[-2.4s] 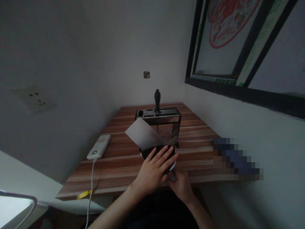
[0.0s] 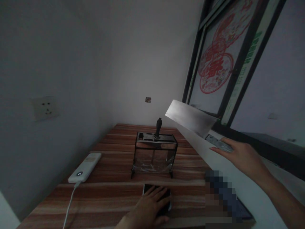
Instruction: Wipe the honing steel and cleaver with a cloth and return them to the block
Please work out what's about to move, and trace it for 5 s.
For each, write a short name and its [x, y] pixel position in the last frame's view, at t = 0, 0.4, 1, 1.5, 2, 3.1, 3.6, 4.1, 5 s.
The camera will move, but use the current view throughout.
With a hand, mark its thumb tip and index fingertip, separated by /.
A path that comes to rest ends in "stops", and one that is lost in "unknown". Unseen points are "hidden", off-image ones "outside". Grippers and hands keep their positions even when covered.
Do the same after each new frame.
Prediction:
steel cleaver with patterned handle: [196, 122] [185, 116] [184, 110] [179, 116] [177, 121] [167, 135] [164, 147] stops
left hand: [165, 225]/[175, 198] [145, 172]/[152, 165] [139, 154]/[135, 143] stops
right hand: [211, 145]/[216, 143] [206, 127]/[210, 122] [210, 106]/[206, 100] [199, 103]/[200, 101] [199, 108]/[197, 104] [173, 115]/[174, 118] [169, 124]/[172, 127] [167, 126]/[170, 130] [182, 136]/[178, 128]

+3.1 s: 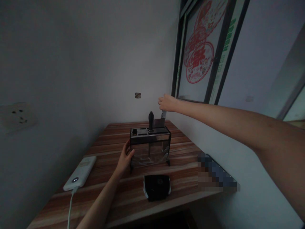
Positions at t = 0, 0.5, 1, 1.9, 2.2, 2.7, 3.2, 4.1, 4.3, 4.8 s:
steel cleaver with patterned handle: [160, 127] [158, 138] [158, 139] [160, 138] [160, 138] [160, 138] [159, 138] [176, 129] [181, 130] [185, 135]
steel and clear plastic knife block: [150, 147] [150, 147] [150, 147] [150, 147] [150, 147] [150, 146] [150, 146] [168, 137] [173, 138] [179, 141]
black-handled honing steel: [151, 125] [151, 125] [151, 125] [151, 125] [151, 125] [151, 125] [151, 123] [168, 115] [174, 116] [180, 121]
left hand: [134, 149]/[130, 140] [134, 149]/[129, 140] [134, 149]/[130, 140] [133, 148]/[131, 140] [130, 147]/[129, 138] [133, 147]/[131, 137] [133, 146]/[131, 137] [153, 138]/[149, 128] [159, 137]/[155, 128] [165, 141]/[160, 132]
right hand: [164, 107]/[165, 110] [161, 117]/[164, 119] [159, 118]/[163, 122] [173, 126]/[169, 118] [175, 140]/[173, 136] [170, 144]/[167, 134] [168, 144]/[165, 135] [185, 134]/[182, 130] [190, 135]/[187, 131] [195, 139]/[191, 135]

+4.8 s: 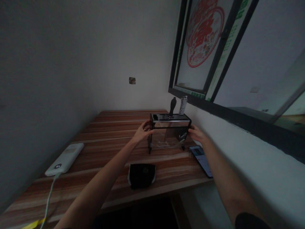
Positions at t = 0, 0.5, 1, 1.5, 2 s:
black cloth with white edges: [142, 176] [142, 176] [142, 176] [142, 176] [152, 175]
left hand: [154, 131]/[151, 121] [155, 132]/[152, 122] [145, 136]/[143, 126] [135, 165]/[136, 163] [141, 169]/[143, 167]
right hand: [187, 130]/[184, 126] [188, 131]/[185, 126] [188, 133]/[191, 126] [152, 166]/[153, 162] [159, 167]/[160, 165]

